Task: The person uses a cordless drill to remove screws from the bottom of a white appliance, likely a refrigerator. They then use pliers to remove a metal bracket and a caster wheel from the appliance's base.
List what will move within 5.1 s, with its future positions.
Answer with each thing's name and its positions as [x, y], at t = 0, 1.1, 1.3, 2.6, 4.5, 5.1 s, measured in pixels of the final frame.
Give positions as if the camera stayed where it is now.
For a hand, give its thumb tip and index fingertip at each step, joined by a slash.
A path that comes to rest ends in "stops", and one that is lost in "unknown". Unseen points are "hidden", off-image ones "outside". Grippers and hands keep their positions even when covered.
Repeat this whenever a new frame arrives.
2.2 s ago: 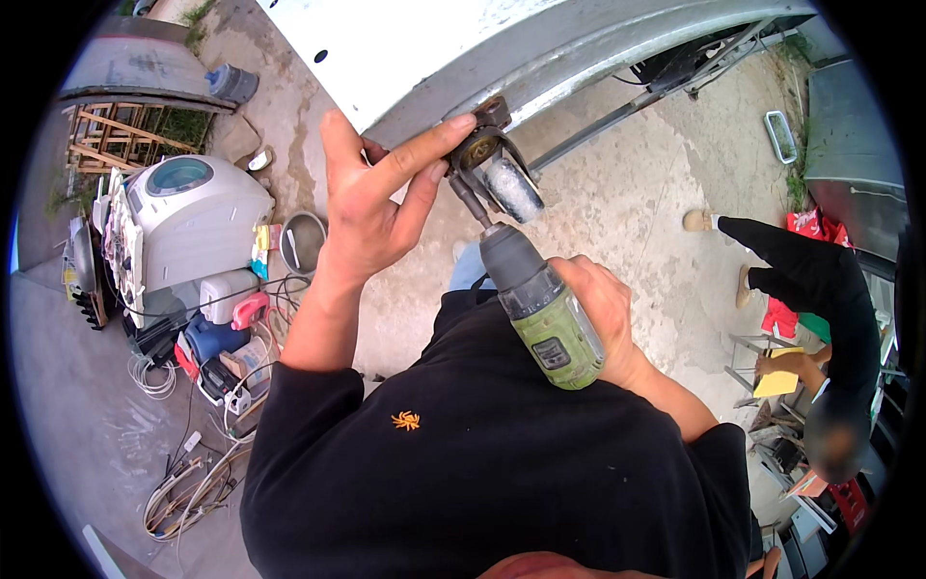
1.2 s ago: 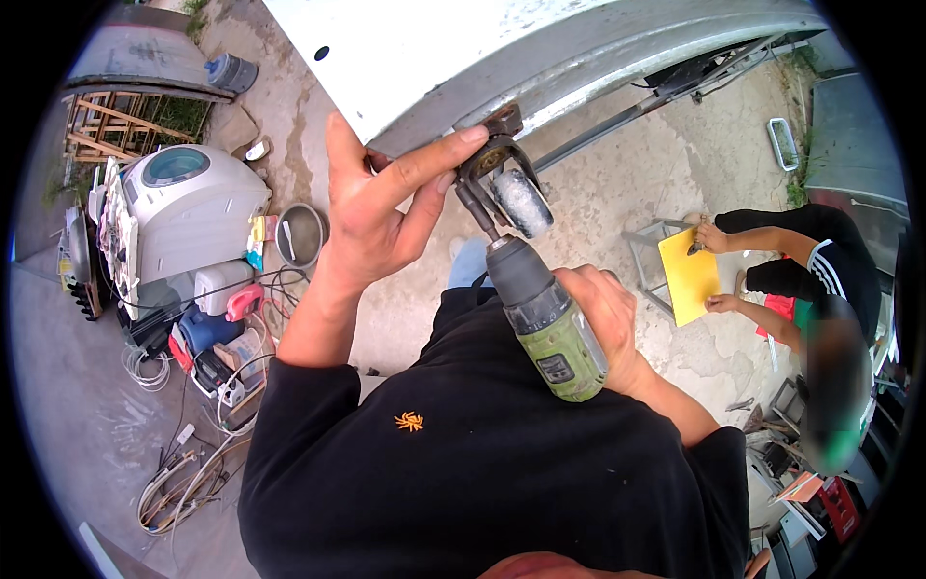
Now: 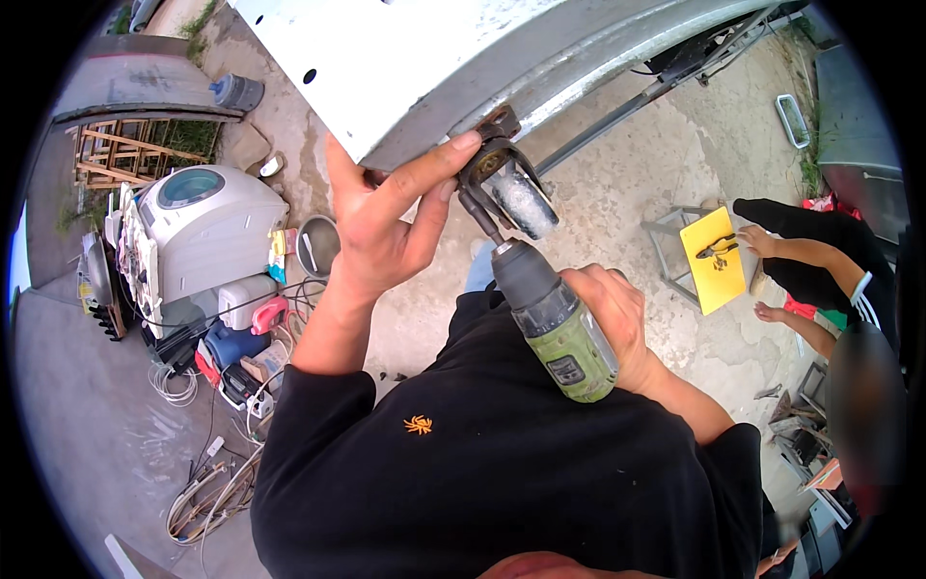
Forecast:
green cordless drill: hidden [548, 279] [561, 302] [679, 321] [716, 369] [695, 395]
white caster wheel with metal bracket: [511, 178] [506, 162] [501, 158] [479, 165] stops
left hand: [436, 180]/[474, 149] [443, 165]/[464, 123] [435, 182]/[441, 133] [482, 174]/[478, 126] [692, 240]/[686, 238] [699, 265]/[700, 258]

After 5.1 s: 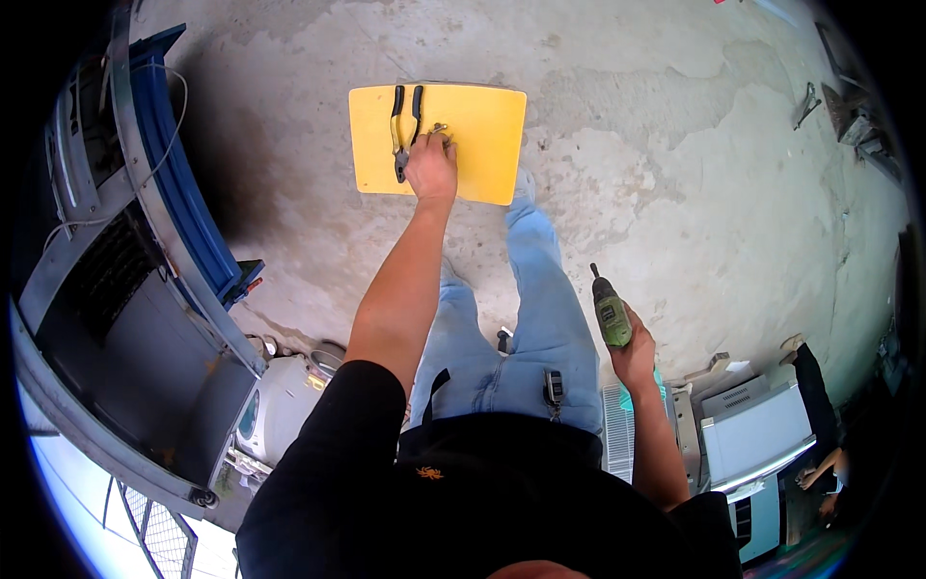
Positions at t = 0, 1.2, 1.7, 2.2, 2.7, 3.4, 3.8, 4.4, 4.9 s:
green cordless drill: [611, 313] [324, 483] [280, 513] [238, 516] [233, 511] [226, 504] [222, 504] [219, 510] [222, 515]
small metal screw: hidden [267, 466] [249, 500] [207, 494] [198, 492] [196, 496] [192, 495] [192, 501] [193, 506]
left hand: [455, 147]/[444, 140] [263, 469]/[263, 459] [248, 502]/[246, 494] [213, 503]/[207, 494] [207, 503]/[200, 490] [212, 508]/[207, 493] [209, 505]/[205, 495] [207, 502]/[200, 492] [206, 499]/[197, 490]
right hand: [611, 330]/[621, 299] [344, 487]/[316, 482] [298, 516]/[279, 512] [255, 516]/[228, 516] [250, 512]/[224, 512] [243, 505]/[214, 504] [238, 505]/[211, 505] [236, 513]/[210, 509] [232, 516]/[209, 515]

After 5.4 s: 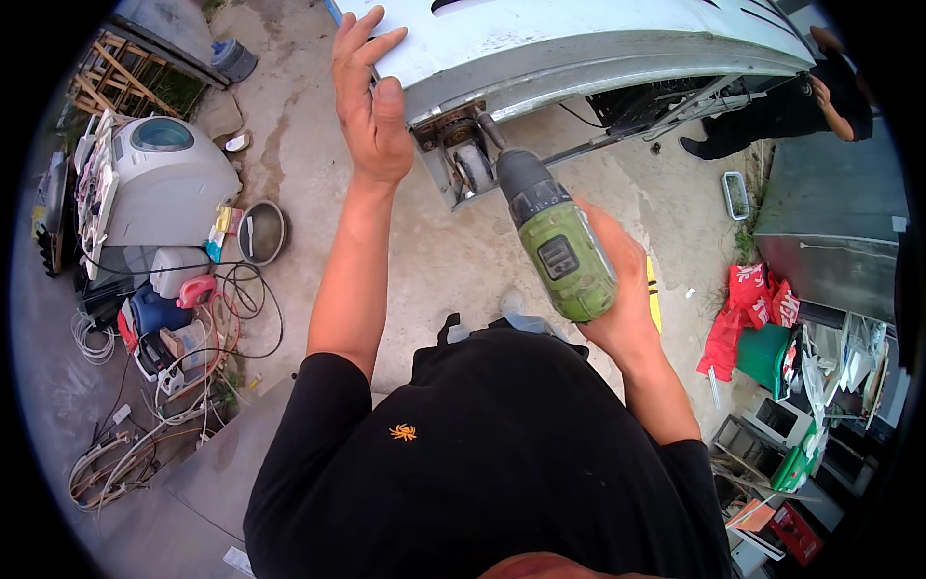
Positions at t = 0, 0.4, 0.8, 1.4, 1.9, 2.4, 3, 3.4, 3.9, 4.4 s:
green cordless drill: [556, 239] [561, 250] [558, 246] [568, 213] [603, 357] [608, 393] [600, 425] [616, 410] [648, 382] [554, 357]
small metal screw: hidden hidden hidden hidden hidden hidden hidden [612, 319] [623, 315] [462, 298]
left hand: [388, 81]/[396, 31] [379, 101]/[406, 41] [409, 107]/[408, 45] [380, 81]/[406, 34] [479, 229]/[479, 224] [555, 328]/[549, 327] [614, 302]/[614, 298] [615, 317]/[613, 315] [621, 311]/[624, 310] [466, 295]/[468, 296]
right hand: [550, 267]/[559, 207] [553, 270]/[563, 207] [559, 260]/[566, 199] [572, 257]/[581, 187] [592, 382]/[608, 362] [596, 404]/[601, 400] [592, 429]/[595, 425] [607, 416]/[610, 411] [632, 399]/[633, 386] [543, 389]/[545, 356]

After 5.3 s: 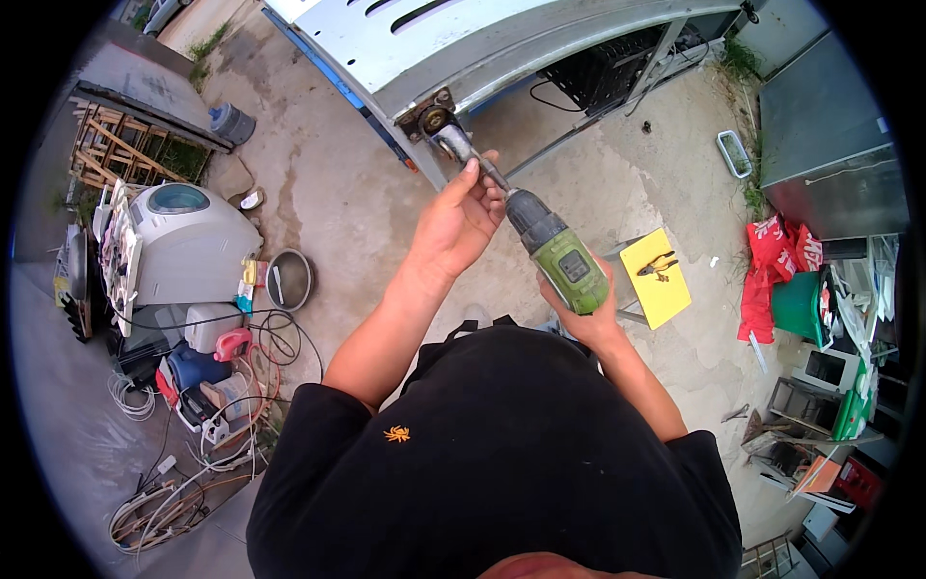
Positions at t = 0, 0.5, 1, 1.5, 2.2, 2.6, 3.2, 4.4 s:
green cordless drill: [558, 255] [530, 222] [516, 207] [513, 216] [518, 236] [510, 234] [513, 235] [510, 225]
small metal screw: [473, 155] [446, 130] [445, 121] [448, 118] [446, 142] [435, 140] [433, 150] hidden
left hand: [467, 161]/[491, 154] [450, 157]/[468, 142] [433, 156]/[426, 151] [386, 106]/[395, 72] [378, 87]/[367, 76] [367, 88]/[385, 64] [378, 108]/[383, 70] [382, 109]/[383, 82]
right hand: [539, 289]/[548, 242] [525, 249]/[526, 199] [515, 235]/[516, 186] [503, 234]/[505, 189] [508, 249]/[510, 202] [509, 246]/[510, 201] [519, 237]/[515, 199] [515, 226]/[512, 190]

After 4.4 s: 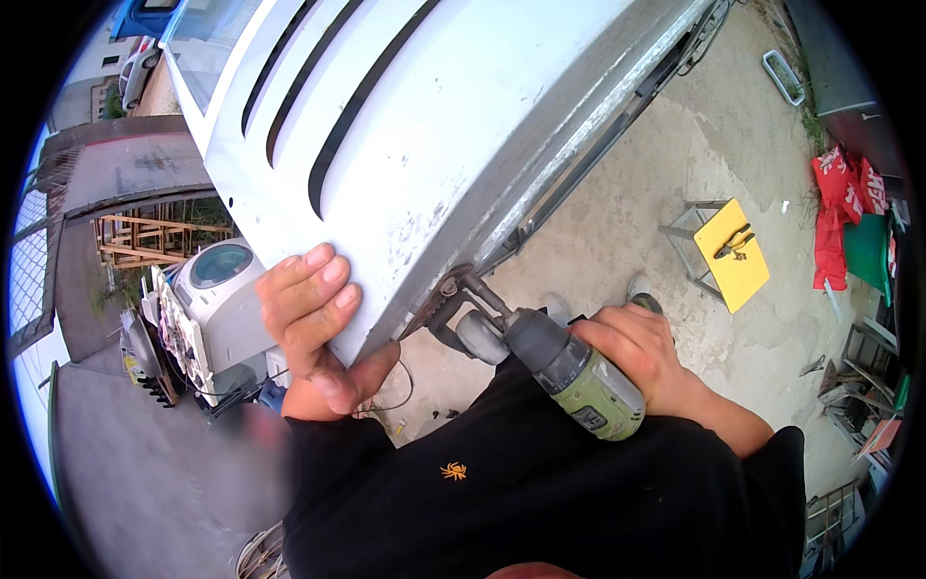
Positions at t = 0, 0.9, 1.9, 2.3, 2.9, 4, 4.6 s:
green cordless drill: [577, 376] [696, 351] [710, 385] [715, 379] [742, 373] [615, 402] [576, 358]
small metal screw: hidden hidden hidden hidden [735, 270] [500, 346] [432, 278]
left hand: [374, 322]/[352, 291] [574, 348]/[582, 317] [722, 251]/[724, 243] [723, 252]/[727, 247] [733, 268]/[735, 268] [483, 340]/[504, 337] [429, 273]/[447, 262]
right hand: [583, 364]/[576, 331] [691, 368]/[702, 346] [705, 394]/[713, 384] [711, 386]/[717, 375] [731, 388]/[735, 374] [606, 426]/[606, 399] [570, 393]/[563, 352]

